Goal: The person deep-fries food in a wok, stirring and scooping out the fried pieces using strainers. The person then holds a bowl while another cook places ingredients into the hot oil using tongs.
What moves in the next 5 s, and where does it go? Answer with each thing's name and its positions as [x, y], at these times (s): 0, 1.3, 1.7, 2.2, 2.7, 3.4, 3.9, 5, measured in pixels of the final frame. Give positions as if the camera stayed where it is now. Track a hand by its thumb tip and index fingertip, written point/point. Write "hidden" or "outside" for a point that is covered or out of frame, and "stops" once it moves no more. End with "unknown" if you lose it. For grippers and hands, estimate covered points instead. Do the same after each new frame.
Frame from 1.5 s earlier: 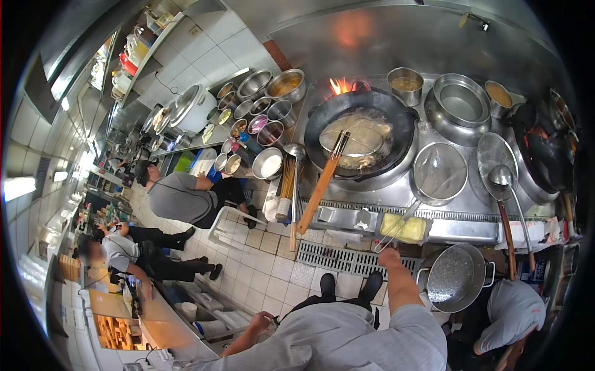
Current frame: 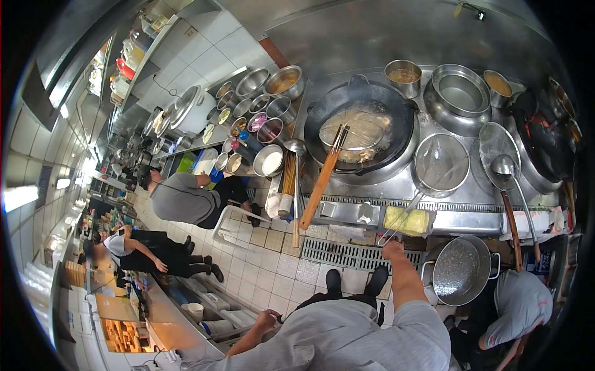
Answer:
wire skimmer with wooden handle: [342, 139] [344, 140] [353, 137] [328, 115] [332, 125] [339, 135] [334, 135] [317, 116]
fine mesh strainer with metal handle: [439, 170] [438, 170] [430, 141] [403, 110] [368, 140] [338, 118] [338, 130] [369, 116]
left hand: [272, 321]/[279, 316] [304, 231]/[297, 216] [314, 208]/[307, 197] [302, 193]/[298, 191] [316, 200]/[313, 204] [320, 189]/[317, 192] [310, 194]/[305, 198] [296, 192]/[291, 193]
right hand: [386, 251]/[389, 242] [403, 230]/[396, 227] [399, 228]/[401, 219] [383, 207]/[390, 188] [349, 196]/[350, 188] [340, 200]/[340, 181] [352, 221]/[351, 200] [379, 219]/[380, 201]

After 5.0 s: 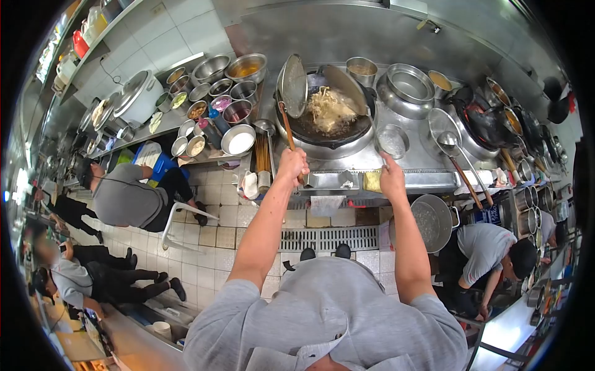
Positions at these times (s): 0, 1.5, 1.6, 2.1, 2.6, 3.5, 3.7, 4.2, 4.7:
wire skimmer with wooden handle: [291, 96] [290, 99] [293, 100] [295, 111] [291, 113] [289, 104] [286, 104] [288, 91] [298, 104]
fine mesh strainer with metal handle: [348, 96] [341, 98] [345, 95] [331, 85] [331, 108] [331, 93] [327, 91] [364, 86] [353, 104]
left hand: [305, 152]/[301, 154] [310, 160]/[305, 157] [310, 161]/[306, 159] [322, 156]/[320, 156] [317, 155]/[313, 158] [309, 161]/[306, 160] [307, 160]/[303, 160] [301, 146]/[299, 145] [307, 161]/[303, 161]
right hand: [385, 167]/[383, 153] [369, 148]/[365, 139] [373, 149]/[369, 139] [369, 146]/[366, 134] [372, 158]/[368, 147] [369, 144]/[364, 130] [358, 140]/[355, 131] [390, 136]/[388, 123] [370, 165]/[370, 153]

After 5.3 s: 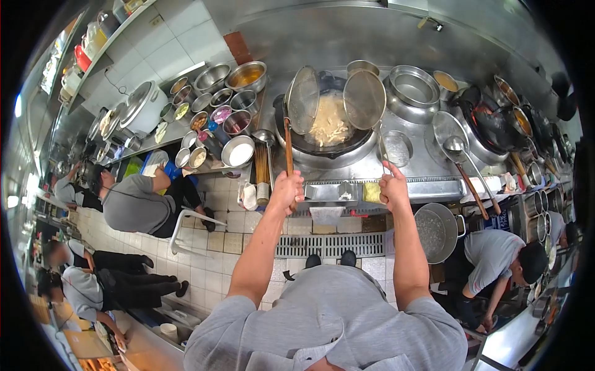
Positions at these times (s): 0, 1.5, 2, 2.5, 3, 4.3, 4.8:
wire skimmer with wooden handle: [299, 110] [288, 103] [291, 103] [303, 98] [414, 95] [284, 101] [287, 110]
fine mesh strainer with metal handle: [365, 105] [406, 145] [411, 136] [415, 133] [435, 103] [351, 104] [342, 115]
left hand: [301, 178]/[298, 174] [292, 171]/[287, 167] [293, 169]/[290, 167] [302, 165]/[299, 161] [398, 159]/[394, 152] [293, 154]/[289, 156] [264, 155]/[266, 156]
right hand: [385, 178]/[385, 163] [402, 217]/[406, 207] [404, 214]/[407, 204] [410, 211]/[413, 201] [433, 192]/[436, 179] [364, 158]/[367, 149] [371, 162]/[369, 156]

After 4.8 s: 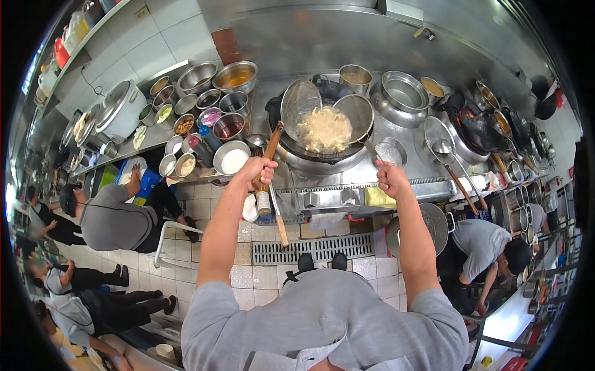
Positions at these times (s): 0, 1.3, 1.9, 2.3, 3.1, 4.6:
wire skimmer with wooden handle: [297, 115] [318, 136] [322, 137] [335, 137] [320, 100] [344, 115]
fine mesh strainer with metal handle: [353, 122] [331, 110] [348, 116] [343, 129] [361, 107] [399, 121]
left hand: [273, 163]/[275, 164] [324, 163]/[330, 164] [325, 167]/[328, 169] [339, 164]/[348, 164] [316, 145]/[331, 138] [332, 163]/[345, 155]
right hand: [382, 169]/[379, 163] [363, 180]/[361, 165] [386, 170]/[382, 157] [370, 197]/[371, 179] [379, 161]/[375, 150] [408, 177]/[406, 165]

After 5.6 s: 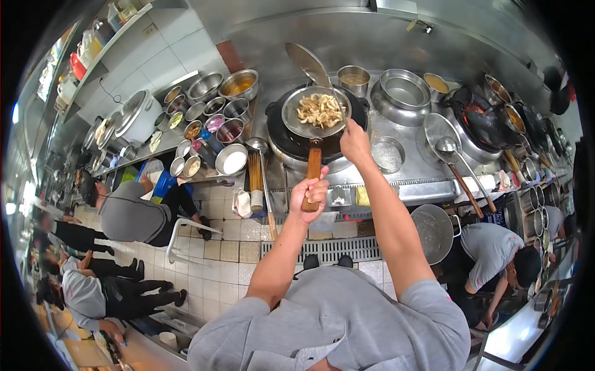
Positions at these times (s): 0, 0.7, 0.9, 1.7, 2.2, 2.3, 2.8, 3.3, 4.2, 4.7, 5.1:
wire skimmer with wooden handle: [316, 122] [303, 119] [294, 116] [316, 151] outside outside outside outside outside [386, 306] [391, 144]
fine mesh strainer with metal handle: [311, 70] [399, 141] [398, 125] [308, 182] outside outside outside outside outside outside [421, 169]
left hand: [315, 180]/[325, 168] [296, 177]/[310, 165] [278, 175]/[293, 163] [207, 225]/[227, 227] [175, 349]/[191, 361] [169, 365]/outside outside outside outside [249, 301]/[270, 308] [303, 218]/[316, 205]
right hand: [349, 130]/[346, 120] [401, 209]/[403, 201] [390, 208]/[393, 199] [257, 258]/[261, 248] outside outside outside outside outside [259, 366]/outside [356, 270]/[371, 262]

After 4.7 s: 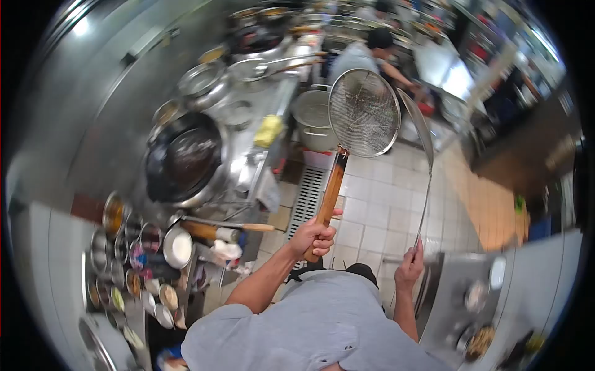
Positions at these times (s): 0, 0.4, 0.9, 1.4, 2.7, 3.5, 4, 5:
wire skimmer with wooden handle: [360, 126] [232, 93] [229, 95] [239, 106] stops
fine mesh strainer with metal handle: [417, 130] [270, 66] [242, 76] [199, 96] [180, 138] [212, 81] [233, 103] [233, 103]
metal tongs: hidden [217, 204] [217, 204] [217, 204] [221, 185] [227, 163] [254, 213] [358, 277]
left hand: [329, 231]/[340, 212] [258, 163]/[252, 154] [262, 118]/[258, 114] [262, 138]/[272, 139] [226, 185]/[232, 184] [236, 158]/[243, 154] [270, 188]/[276, 183] [472, 294]/[469, 293]
right hand: [412, 250]/[420, 236] [320, 134]/[316, 122] [290, 101]/[285, 97] [260, 102]/[253, 101] [232, 119]/[224, 122] [260, 103]/[255, 102] [278, 126]/[277, 123] [385, 266]/[372, 267]

